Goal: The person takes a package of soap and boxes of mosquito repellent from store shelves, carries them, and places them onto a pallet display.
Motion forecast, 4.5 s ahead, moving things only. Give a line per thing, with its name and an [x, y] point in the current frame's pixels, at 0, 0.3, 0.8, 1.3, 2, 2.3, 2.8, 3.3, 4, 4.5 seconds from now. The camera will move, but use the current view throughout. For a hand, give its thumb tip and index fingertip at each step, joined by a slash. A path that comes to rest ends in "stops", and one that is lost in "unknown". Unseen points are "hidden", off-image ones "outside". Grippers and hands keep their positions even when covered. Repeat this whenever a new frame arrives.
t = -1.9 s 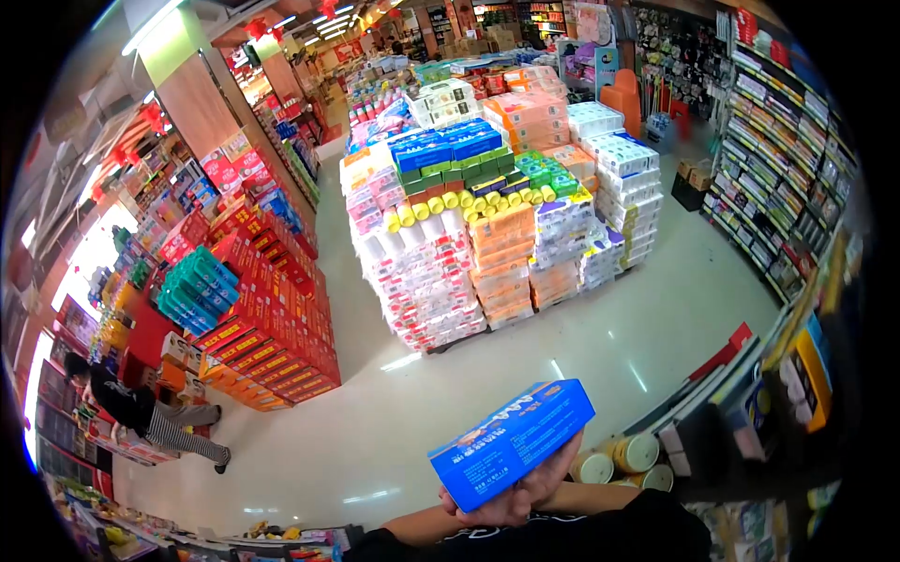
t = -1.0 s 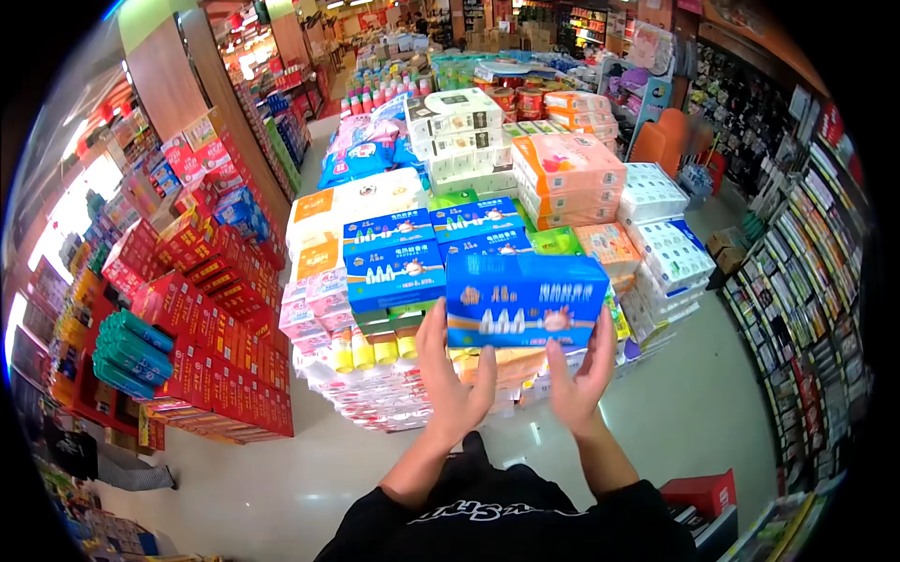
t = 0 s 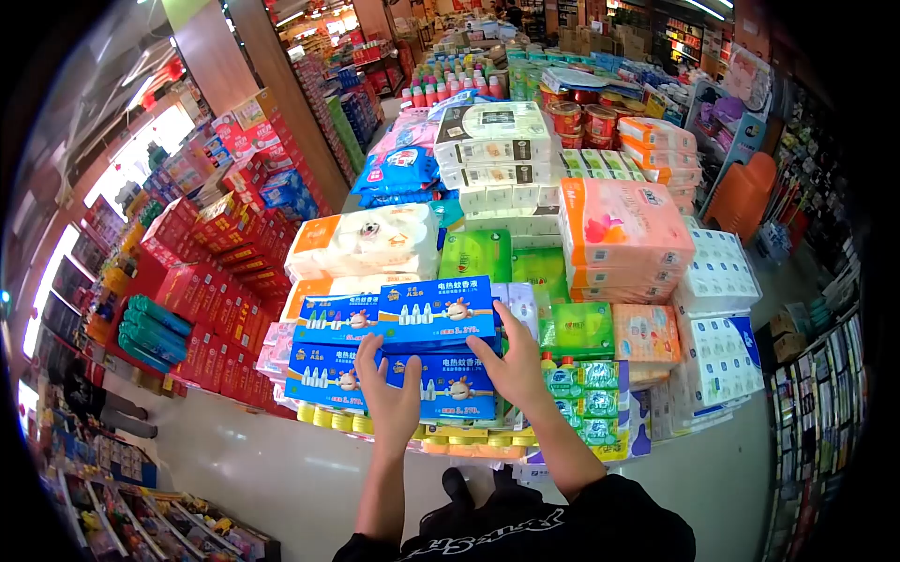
left hand: [411, 362]/[379, 339] [350, 445]/[324, 433] outside outside unknown
right hand: [472, 343]/[499, 304] [470, 376]/[495, 340] outside/[252, 554] outside unknown

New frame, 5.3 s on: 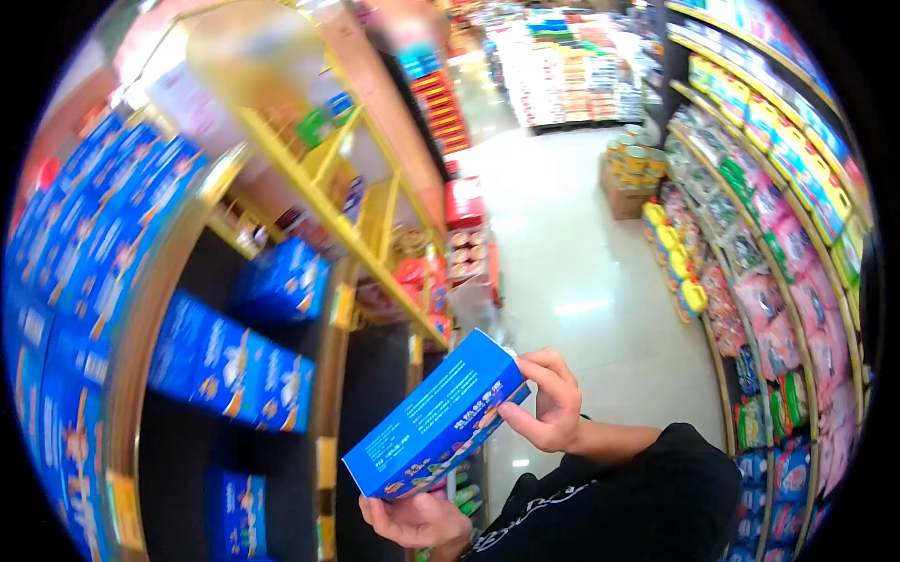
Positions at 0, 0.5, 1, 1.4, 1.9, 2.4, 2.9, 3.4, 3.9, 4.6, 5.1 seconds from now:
blue mosquito repellent box with colorful bottles pictured: [436, 417] [603, 250] [582, 137] [594, 105] [563, 70] [557, 54] [569, 48] [567, 37] [561, 26] stops
left hand: [423, 498]/[367, 496] [579, 289]/[541, 268] [568, 142]/[543, 128] [584, 103]/[568, 85] [556, 75]/[542, 64] [545, 56]/[539, 48] [557, 47]/[553, 41] [557, 36]/[553, 33] [555, 25]/[548, 21] [553, 27]/[547, 22] [547, 32]/[539, 28]
right hand: [504, 407]/[511, 361] [654, 232]/[658, 216] [615, 127]/[616, 126] [619, 102]/[618, 104] [580, 59]/[580, 60] [570, 45]/[570, 48] [580, 41]/[580, 43] [576, 30]/[576, 31] [566, 24]/[568, 20] stops

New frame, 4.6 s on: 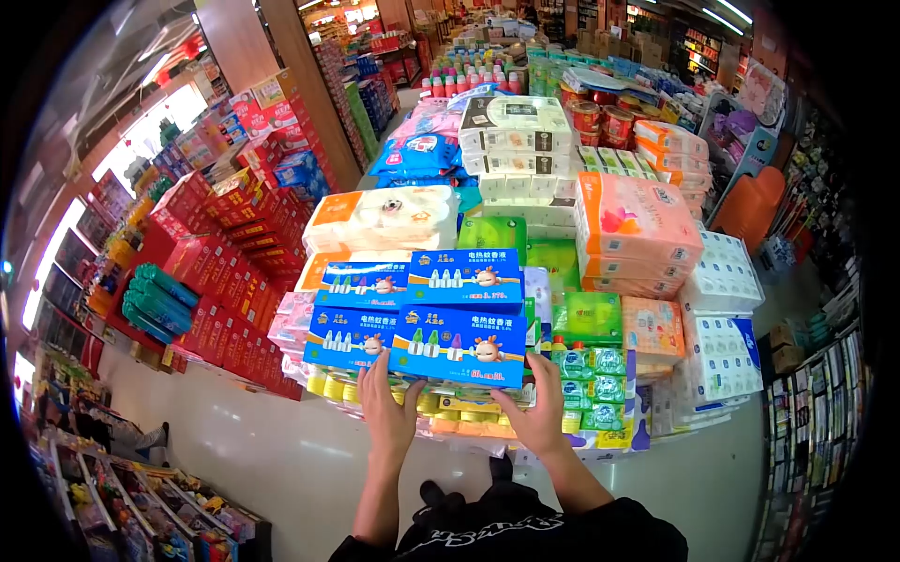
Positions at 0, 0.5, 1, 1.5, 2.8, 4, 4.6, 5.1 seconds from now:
left hand: [418, 382]/[384, 353] [331, 484]/[294, 463] outside/[304, 561] outside unknown
right hand: [496, 395]/[528, 352] [419, 480]/[435, 467] outside outside unknown

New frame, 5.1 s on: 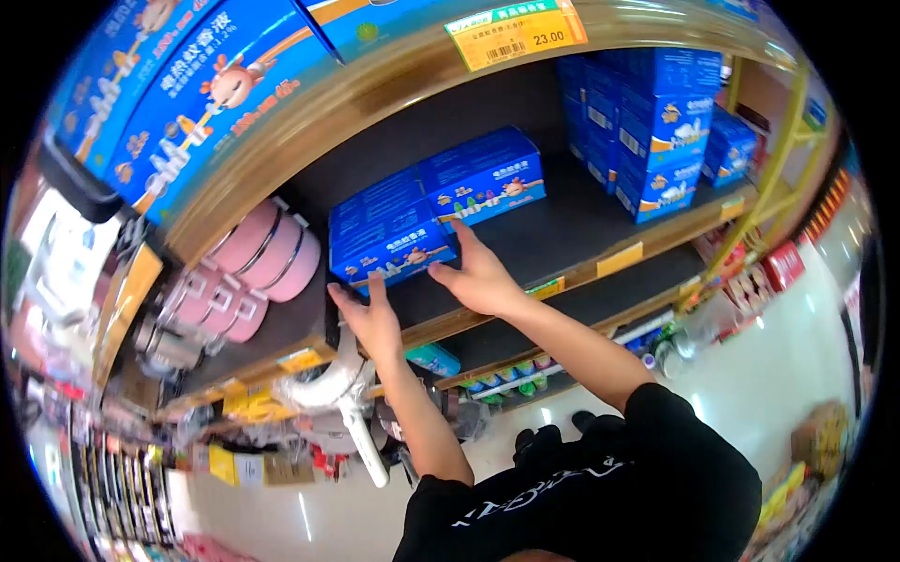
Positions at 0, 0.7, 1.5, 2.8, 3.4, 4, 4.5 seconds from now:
blue mosquito repellent box with white bottles pictured: [390, 236] [759, 328] hidden hidden hidden hidden hidden
left hand: [373, 272]/[335, 278] [726, 406]/[685, 357] unknown
right hand: [431, 270]/[448, 226] [764, 389]/[827, 357] unknown

